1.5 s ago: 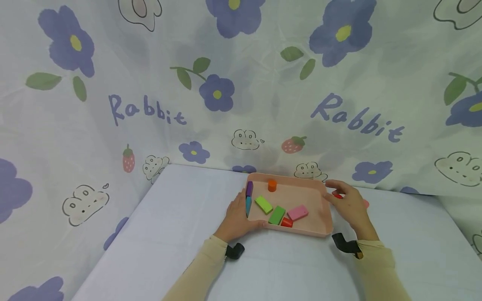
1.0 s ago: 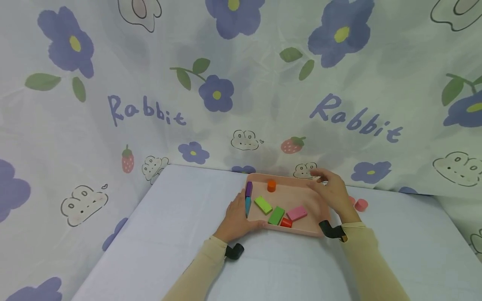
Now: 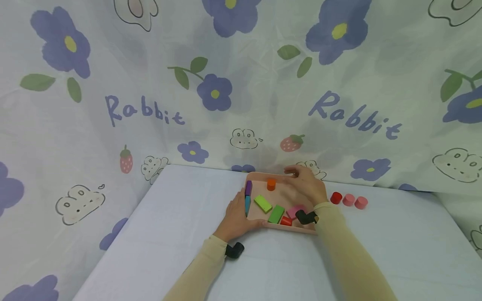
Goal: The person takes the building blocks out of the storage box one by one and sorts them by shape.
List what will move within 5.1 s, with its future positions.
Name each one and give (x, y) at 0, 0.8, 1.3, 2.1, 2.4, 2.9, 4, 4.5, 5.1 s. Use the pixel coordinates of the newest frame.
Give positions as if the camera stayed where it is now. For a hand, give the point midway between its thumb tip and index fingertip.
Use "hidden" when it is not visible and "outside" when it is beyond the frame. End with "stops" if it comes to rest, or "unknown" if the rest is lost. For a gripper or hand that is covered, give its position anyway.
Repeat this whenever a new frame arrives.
orange cylinder block: (271, 184) (271, 184) (271, 185) (271, 185) (271, 183) (274, 181) (285, 181) (294, 182) (309, 187)
right hand: (275, 175) (263, 183) (262, 187) (262, 188) (263, 186) (265, 184) (275, 183) (285, 185) (300, 188)

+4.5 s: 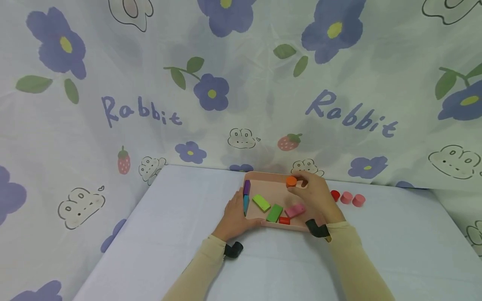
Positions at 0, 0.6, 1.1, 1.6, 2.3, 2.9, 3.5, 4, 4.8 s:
orange cylinder block: (291, 181) (306, 186) (321, 187) (335, 188) (355, 188) (362, 189) (370, 192) (373, 194) (372, 199)
right hand: (282, 184) (298, 187) (312, 188) (327, 189) (347, 189) (357, 191) (365, 194) (369, 196) (368, 201)

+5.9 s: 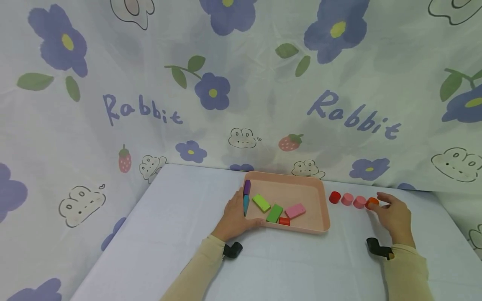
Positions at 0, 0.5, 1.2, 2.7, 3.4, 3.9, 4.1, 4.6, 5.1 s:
red cylinder block: (284, 222) (284, 222) (284, 222) (284, 222) (284, 222) (284, 220) (284, 220) (287, 217) (295, 210)
right hand: (371, 201) (364, 191) (336, 190) (286, 209) (277, 213) (274, 220) (273, 221) (276, 218) (285, 211)

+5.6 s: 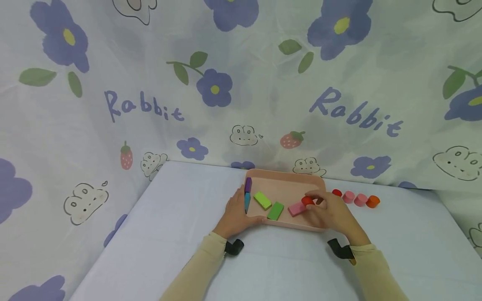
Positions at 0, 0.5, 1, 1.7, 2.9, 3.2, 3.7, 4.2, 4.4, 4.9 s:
red cylinder block: (307, 201) (323, 197) (340, 192) (355, 190) (383, 192) (386, 193) (390, 197) (388, 200) stops
right hand: (299, 203) (316, 197) (334, 192) (350, 191) (379, 192) (385, 194) (388, 198) (385, 202) stops

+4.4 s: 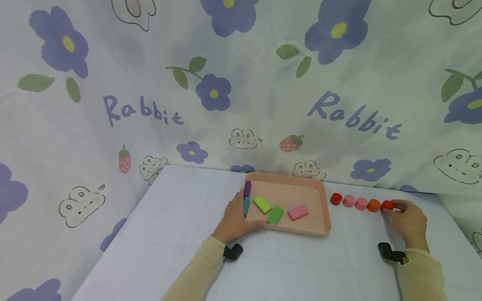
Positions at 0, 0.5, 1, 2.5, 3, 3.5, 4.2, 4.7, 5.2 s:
right hand: (385, 207) (385, 208) (386, 203) (342, 194) (324, 198) (312, 201) (295, 206) (291, 211) (291, 216)

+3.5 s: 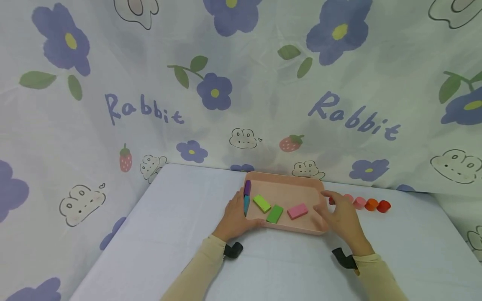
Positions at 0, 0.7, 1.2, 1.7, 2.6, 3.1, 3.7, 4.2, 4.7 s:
pink rectangular block: (297, 211) (297, 211) (298, 210) (297, 210) (298, 209) (304, 206) (317, 205) (323, 206) (333, 207)
right hand: (312, 200) (294, 205) (291, 210) (291, 215) (292, 212) (295, 208) (308, 207) (314, 208) (325, 209)

